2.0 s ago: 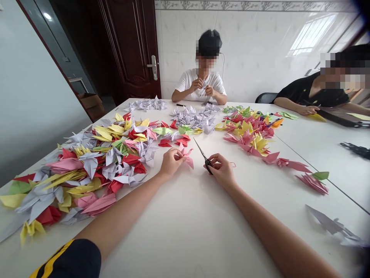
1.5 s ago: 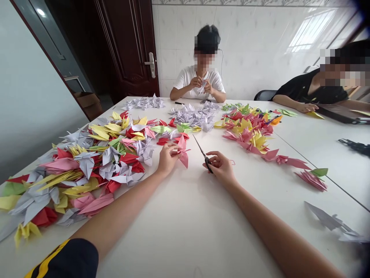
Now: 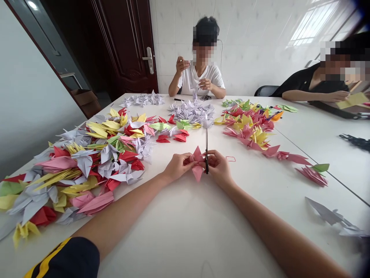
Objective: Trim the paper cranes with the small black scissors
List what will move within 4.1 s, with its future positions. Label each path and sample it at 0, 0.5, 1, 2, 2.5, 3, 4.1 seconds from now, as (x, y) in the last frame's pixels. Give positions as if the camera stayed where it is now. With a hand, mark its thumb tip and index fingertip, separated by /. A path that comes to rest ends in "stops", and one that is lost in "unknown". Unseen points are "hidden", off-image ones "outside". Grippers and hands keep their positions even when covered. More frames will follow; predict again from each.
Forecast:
left hand: (198, 162)/(194, 166) (199, 162)/(194, 167) (197, 160)/(191, 165) (199, 161)/(195, 161) (198, 158)/(192, 162) (198, 159)/(194, 163) (202, 164)/(196, 159)

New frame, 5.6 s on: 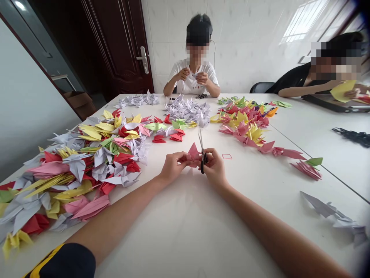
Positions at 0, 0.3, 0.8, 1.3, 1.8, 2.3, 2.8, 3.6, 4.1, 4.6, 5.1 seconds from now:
small black scissors: (203, 154) (205, 152) (209, 152) (209, 152) (206, 155) (207, 155) (205, 155) (203, 157) (201, 156) (205, 156) (196, 159)
pink paper crane: (193, 157) (193, 157) (195, 158) (194, 158) (194, 159) (194, 159) (194, 160) (192, 160) (191, 162) (192, 159) (178, 150)
left hand: (194, 160)/(192, 161) (192, 155)/(193, 157) (194, 159)/(193, 158) (193, 158)/(189, 159) (194, 159)/(191, 159) (193, 159)/(194, 160) (195, 161)/(193, 161) (193, 159)/(191, 162) (190, 158)/(192, 160) (196, 162)/(194, 155) (180, 151)/(180, 145)
right hand: (196, 161)/(203, 156) (197, 158)/(205, 154) (200, 158)/(209, 153) (200, 159)/(209, 153) (200, 161)/(206, 156) (200, 160)/(207, 155) (199, 161)/(205, 156) (198, 162)/(203, 157) (198, 163)/(201, 158) (199, 161)/(205, 156) (190, 166)/(201, 163)

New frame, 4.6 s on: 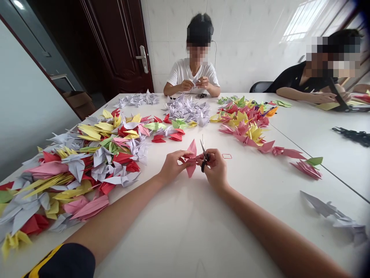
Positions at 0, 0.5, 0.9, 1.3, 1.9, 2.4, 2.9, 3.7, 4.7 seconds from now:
small black scissors: (205, 156) (195, 159) (191, 162) (192, 161) (192, 161) (196, 157) (191, 164) (195, 159) (193, 162)
pink paper crane: (191, 159) (178, 150) (176, 147) (174, 143) (174, 143) (170, 144) (169, 143) (173, 145) (174, 145)
left hand: (196, 162)/(194, 155) (179, 151)/(180, 144) (176, 151)/(178, 143) (176, 151)/(176, 140) (175, 151)/(176, 139) (174, 144)/(171, 145) (168, 139)/(167, 143) (174, 144)/(173, 144) (175, 150)/(176, 142)
right hand: (198, 161)/(205, 156) (190, 165)/(201, 163) (188, 170)/(199, 168) (190, 169)/(199, 167) (190, 168)/(200, 167) (191, 164)/(202, 164) (188, 172)/(197, 168) (191, 166)/(201, 164) (191, 169)/(199, 167)

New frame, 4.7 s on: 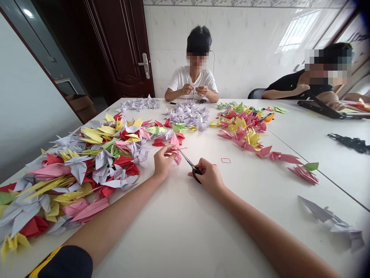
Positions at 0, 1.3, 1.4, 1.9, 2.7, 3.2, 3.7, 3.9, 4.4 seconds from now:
small black scissors: (193, 166) (192, 163) (191, 163) (191, 165) (218, 150) (211, 150) stops
pink paper crane: (175, 149) (166, 145) (166, 145) (169, 146) (251, 151) stops
left hand: (176, 153)/(176, 146) (166, 143)/(165, 146) (166, 144)/(165, 145) (169, 146)/(169, 147) (165, 143)/(167, 145) (168, 144)/(169, 147) (184, 162)/(185, 162) (174, 161)/(173, 158) (95, 143)/(94, 145)
right hand: (190, 173)/(199, 171) (190, 171)/(198, 167) (190, 172)/(197, 168) (189, 173)/(196, 169) (211, 152)/(218, 154) (208, 153)/(215, 154) (204, 156)/(211, 156) stops

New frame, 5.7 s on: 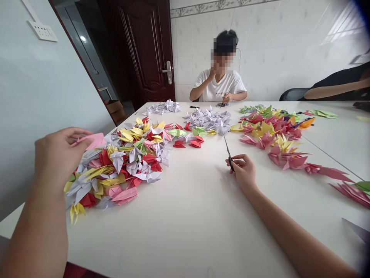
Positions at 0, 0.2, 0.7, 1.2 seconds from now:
flat folded pink paper crane: (91, 141) (170, 156) (207, 161) (215, 163)
left hand: (95, 137)/(94, 136) (175, 153)/(177, 155) (210, 167)/(215, 152) (215, 167)/(211, 159)

